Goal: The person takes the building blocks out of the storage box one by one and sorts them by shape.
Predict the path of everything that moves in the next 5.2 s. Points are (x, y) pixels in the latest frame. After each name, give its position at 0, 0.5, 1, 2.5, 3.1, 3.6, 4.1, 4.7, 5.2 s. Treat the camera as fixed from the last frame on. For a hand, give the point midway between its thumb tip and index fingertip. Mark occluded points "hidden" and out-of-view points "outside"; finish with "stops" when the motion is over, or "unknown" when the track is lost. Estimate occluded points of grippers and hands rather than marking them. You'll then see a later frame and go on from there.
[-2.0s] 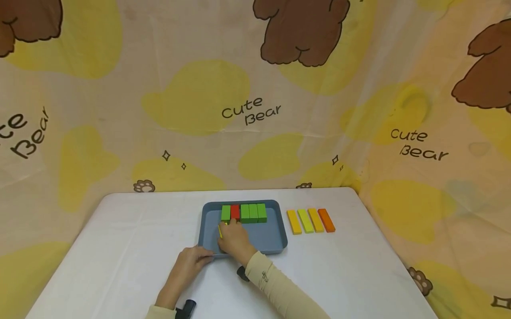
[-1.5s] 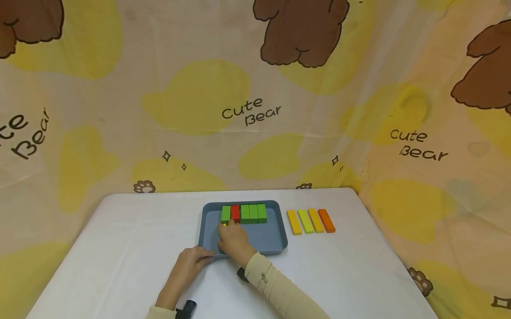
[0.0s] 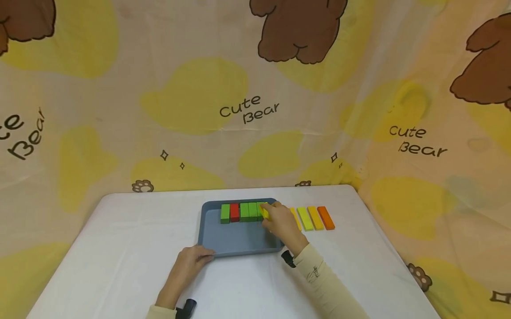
long yellow block: (266, 214) (306, 205) (327, 206) (333, 213) (337, 217) stops
right hand: (260, 214) (300, 206) (320, 208) (328, 213) (325, 207) (296, 197) (261, 206) (254, 210) (254, 210)

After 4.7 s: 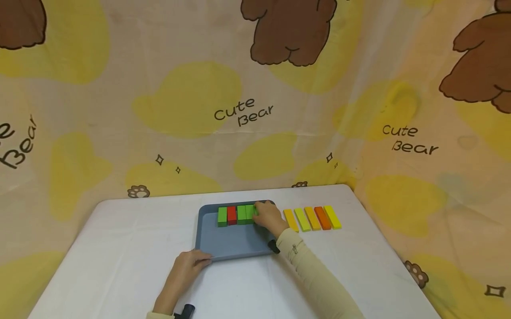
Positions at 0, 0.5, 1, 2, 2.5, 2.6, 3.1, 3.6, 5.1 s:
green rectangular block: (256, 212) (256, 211) (256, 211) (267, 209) (289, 219) (293, 223) (296, 234) (297, 239) hidden
right hand: (251, 212) (251, 212) (250, 212) (260, 209) (284, 219) (287, 223) (292, 235) (292, 241) (270, 216)

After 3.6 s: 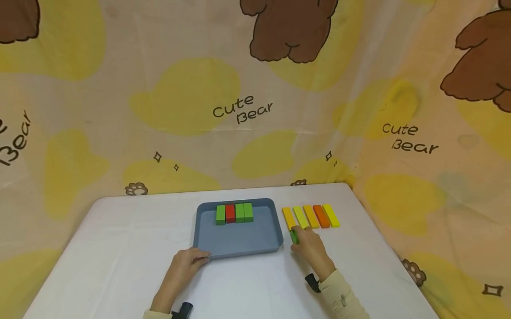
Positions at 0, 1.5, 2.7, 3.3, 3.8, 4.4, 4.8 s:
green rectangular block: (248, 212) (248, 212) (246, 212) (245, 213) (245, 212) (249, 211) (260, 212)
right hand: (290, 239) (269, 215) (243, 210) (242, 213) (242, 213) (244, 212) (254, 213)

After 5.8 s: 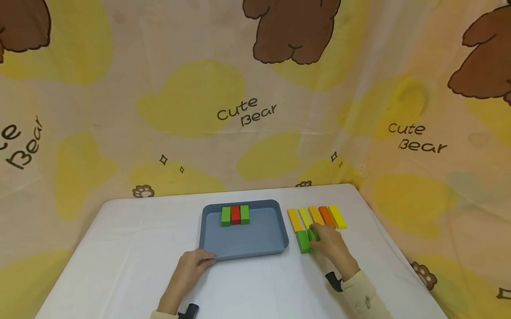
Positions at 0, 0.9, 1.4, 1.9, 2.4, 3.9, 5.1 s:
right hand: (309, 236) (309, 239) (308, 235) (293, 222) (262, 213) (237, 212) (237, 215)

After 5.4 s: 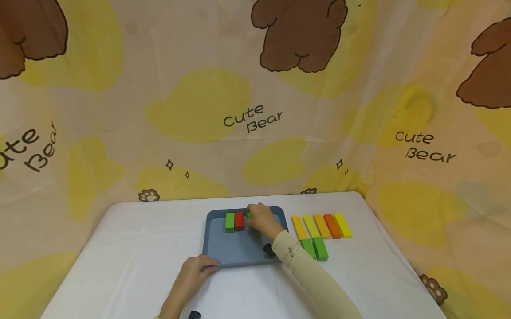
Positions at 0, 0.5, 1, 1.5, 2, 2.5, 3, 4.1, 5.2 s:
green rectangular block: (249, 216) (264, 218) (299, 223) (328, 233) (330, 242) (329, 242) (329, 242) (332, 245) (332, 245)
right hand: (244, 218) (258, 219) (294, 221) (323, 233) (325, 241) (324, 242) (324, 243) (270, 218) (236, 219)

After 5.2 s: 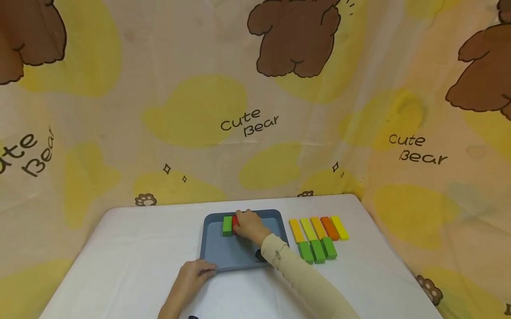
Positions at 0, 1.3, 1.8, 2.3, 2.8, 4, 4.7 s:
red rectangular block: (236, 222) (234, 223) (235, 222) (250, 222) (284, 220) (339, 242) (338, 243)
right hand: (234, 222) (232, 227) (233, 227) (245, 225) (279, 222) (335, 244) (333, 245)

